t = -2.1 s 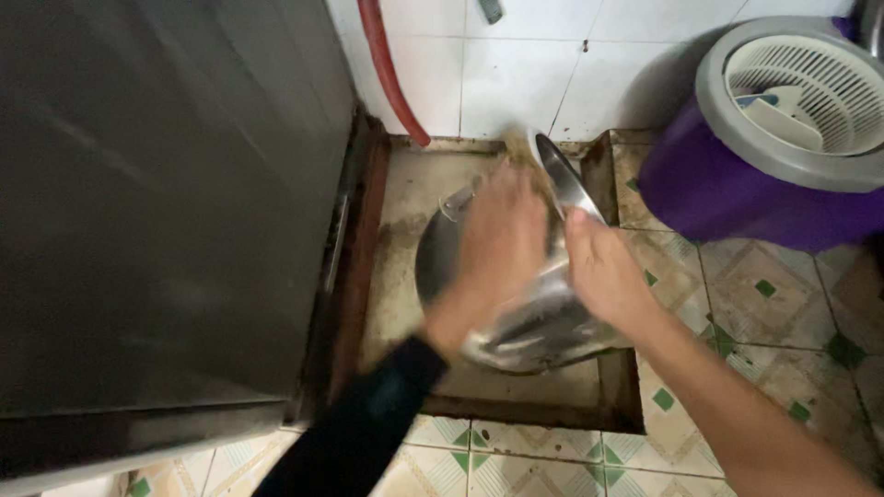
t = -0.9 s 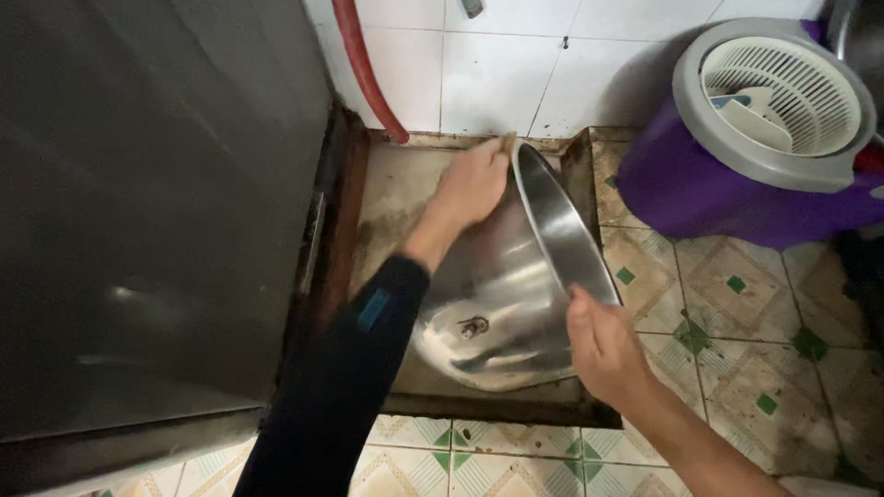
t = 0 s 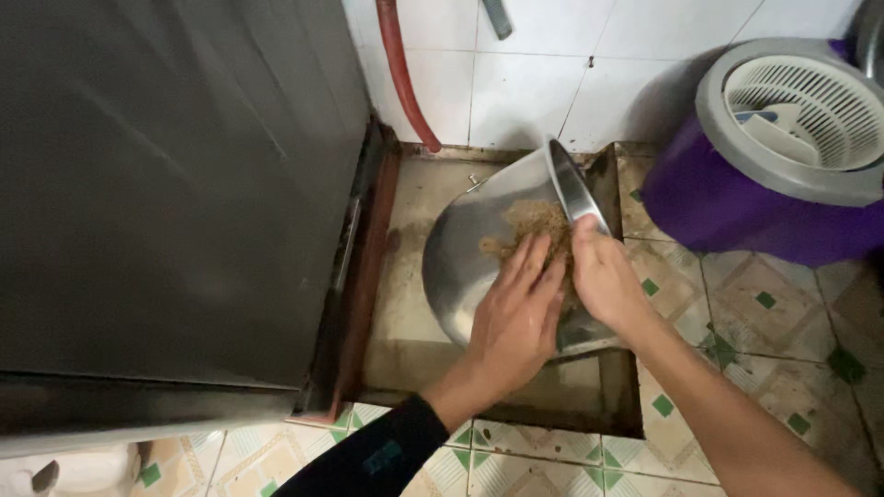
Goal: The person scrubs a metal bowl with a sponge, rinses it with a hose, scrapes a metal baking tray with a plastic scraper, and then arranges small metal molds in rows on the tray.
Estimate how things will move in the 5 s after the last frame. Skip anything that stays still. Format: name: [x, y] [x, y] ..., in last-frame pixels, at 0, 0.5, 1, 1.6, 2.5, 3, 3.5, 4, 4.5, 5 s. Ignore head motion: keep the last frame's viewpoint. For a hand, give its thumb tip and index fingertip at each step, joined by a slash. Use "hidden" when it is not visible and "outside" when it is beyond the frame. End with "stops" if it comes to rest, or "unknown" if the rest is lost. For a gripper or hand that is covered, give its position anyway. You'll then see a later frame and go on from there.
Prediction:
large steel mixing bowl: [514, 251] [527, 263] [516, 232] [510, 255] [518, 263] [520, 266] [517, 265] [526, 270] [510, 242] [511, 240]
brown fibrous scrubbing sponge: [532, 237] [451, 232] [426, 221] [525, 233] [484, 216] [492, 176] [537, 209] [482, 243] [531, 252] [502, 161]
left hand: [548, 295]/[550, 253] [462, 237]/[445, 214] [419, 208]/[408, 198] [538, 304]/[534, 254] [518, 248]/[494, 213] [494, 189]/[491, 172] [535, 256]/[531, 223] [489, 277]/[473, 243] [550, 309]/[549, 267] [514, 190]/[516, 156]
right hand: [581, 221]/[573, 264] [586, 223]/[581, 266] [548, 299]/[552, 281] [568, 244]/[565, 268] [548, 165]/[539, 185] [548, 287]/[553, 258] [583, 223]/[571, 211] [584, 246]/[587, 233] [568, 181]/[565, 185] [546, 243]/[550, 245]

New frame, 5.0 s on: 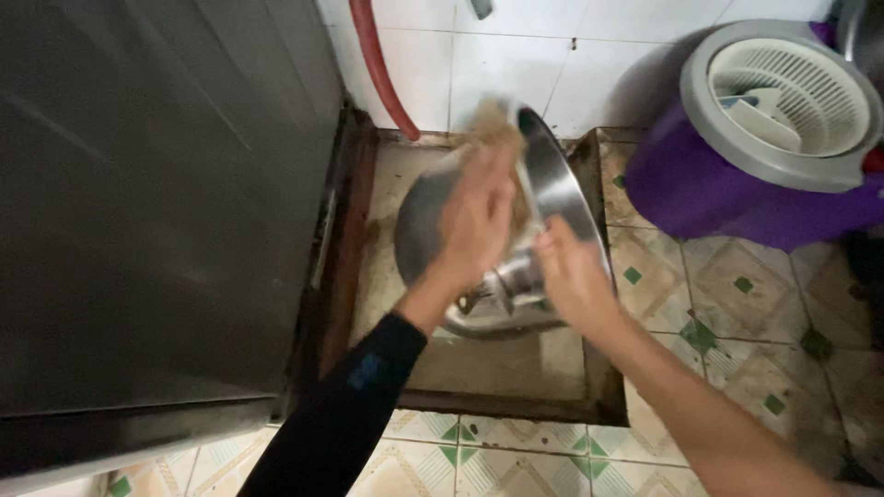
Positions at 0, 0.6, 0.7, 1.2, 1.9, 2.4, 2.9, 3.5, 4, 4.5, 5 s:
large steel mixing bowl: [504, 232] [515, 235] [509, 227] [516, 215] [518, 220] [533, 212] [529, 239] [517, 256] [500, 259] [520, 269] [507, 252]
brown fibrous scrubbing sponge: [495, 149] [415, 230] [447, 252] [461, 186] [475, 41] outside hidden hidden hidden outside hidden
left hand: [507, 181]/[508, 144] [432, 245]/[411, 217] [486, 280]/[442, 250] [493, 222]/[467, 184] [478, 80]/[471, 33] outside [384, 234]/[382, 233] [359, 228]/[366, 232] [330, 208]/[362, 221] outside outside
right hand: [541, 235]/[544, 237] [533, 145]/[535, 172] [531, 128]/[522, 148] [512, 232]/[521, 237] [534, 129]/[532, 160] [485, 142]/[496, 178] [527, 202]/[523, 214] [665, 224]/[622, 230] [630, 199]/[598, 213] [526, 192]/[534, 236] [499, 244]/[512, 225]

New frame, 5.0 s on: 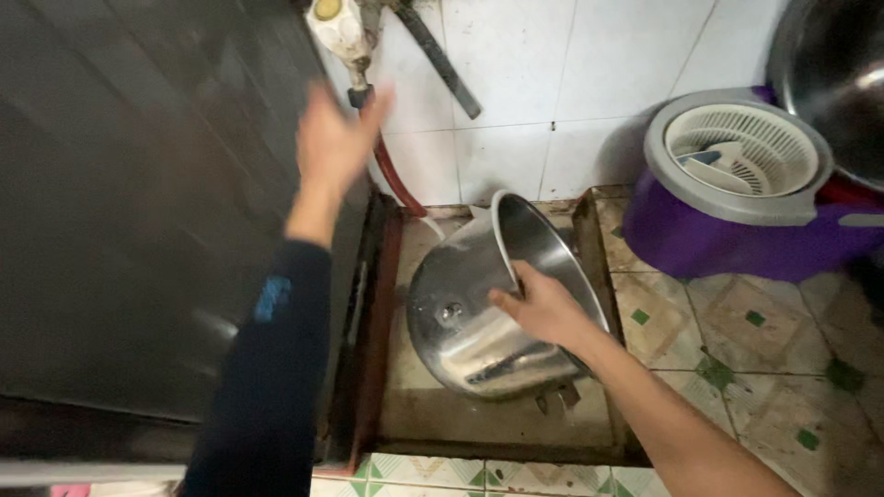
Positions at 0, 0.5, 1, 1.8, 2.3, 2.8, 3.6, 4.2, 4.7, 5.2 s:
large steel mixing bowl: [500, 301] [491, 287] [485, 264] [482, 249] [481, 257] [479, 252] [479, 247] [477, 237] [482, 241] [486, 253]
left hand: [390, 96]/[346, 103] [419, 168]/[429, 189] [417, 170]/[428, 196] [415, 176]/[416, 201] [416, 173]/[428, 200] [414, 179]/[426, 206] [412, 183]/[421, 209] [414, 184]/[426, 212] [409, 182]/[411, 201] [419, 188]/[423, 206]
right hand: [491, 294]/[503, 278] [506, 289]/[510, 263] [517, 321]/[533, 304] [464, 249]/[484, 236] [513, 307]/[524, 310] [511, 320]/[523, 315] [467, 272]/[476, 239] [474, 275]/[475, 251] [475, 275]/[485, 220] [472, 276]/[486, 251]

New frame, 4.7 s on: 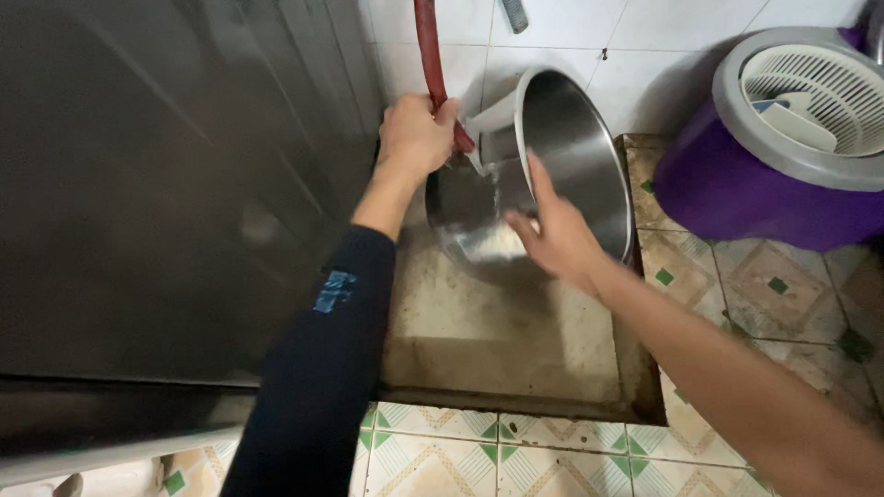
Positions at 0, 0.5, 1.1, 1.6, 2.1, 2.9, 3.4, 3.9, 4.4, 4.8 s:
large steel mixing bowl: [529, 179] [534, 194] [538, 217] [542, 224] [566, 224] [542, 236] [571, 238] stops
red rubber hose: [435, 83] [441, 84] [426, 72] [423, 73] [423, 73] [424, 64] [433, 69] stops
left hand: [454, 97]/[450, 123] [469, 105]/[467, 129] [443, 107]/[430, 114] [449, 156]/[451, 160] [484, 163]/[479, 138] [459, 126]/[425, 122] [466, 271]/[470, 281] [487, 290]/[486, 313] [470, 288]/[480, 308] [476, 286]/[489, 311]
right hand: [516, 219]/[536, 155] [517, 220]/[533, 191] [548, 230]/[527, 199] [590, 248]/[634, 224] [668, 223]/[661, 237] [615, 225]/[603, 235] [576, 295]/[563, 327] [565, 305]/[554, 324] [593, 295]/[578, 317] [603, 290]/[587, 320]

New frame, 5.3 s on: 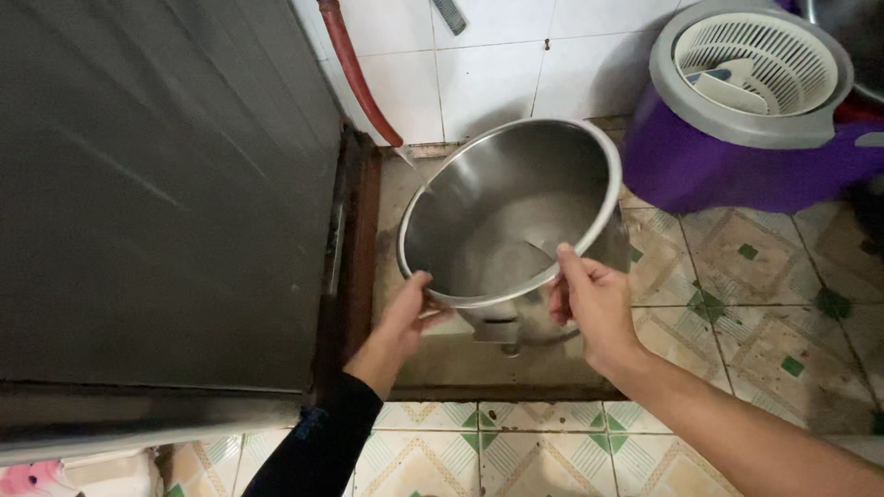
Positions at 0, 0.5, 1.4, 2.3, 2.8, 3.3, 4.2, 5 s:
large steel mixing bowl: [514, 228] [511, 221] [513, 213] [483, 244] [526, 258] [512, 280] [508, 229] [498, 182]
left hand: [429, 274]/[440, 283] [443, 283]/[450, 300] [439, 286]/[452, 299] outside [420, 281]/[416, 272] [401, 258]/[401, 256] [439, 197]/[431, 199] [479, 270]/[476, 267]
right hand: [554, 254]/[544, 288] [554, 272]/[542, 308] [547, 289]/[535, 318] [515, 161]/[530, 165] [617, 211]/[625, 227] [616, 219]/[616, 233] [591, 244]/[593, 252] [558, 256]/[558, 245]

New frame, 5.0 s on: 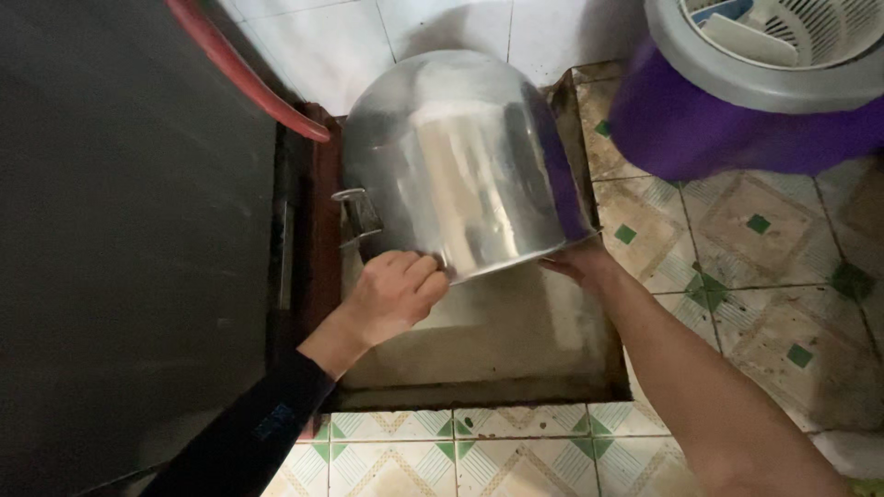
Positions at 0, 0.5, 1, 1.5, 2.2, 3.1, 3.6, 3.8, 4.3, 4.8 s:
large steel mixing bowl: [463, 168] [461, 289] [461, 317] [385, 407] [385, 407] hidden hidden hidden hidden hidden
left hand: [439, 287]/[434, 287] [394, 442]/[409, 430] [393, 459]/[413, 437] [433, 363]/[472, 297] unknown
right hand: [543, 241]/[544, 226] [565, 303]/[561, 303] [572, 290]/[565, 317] [663, 9]/[599, 27] unknown

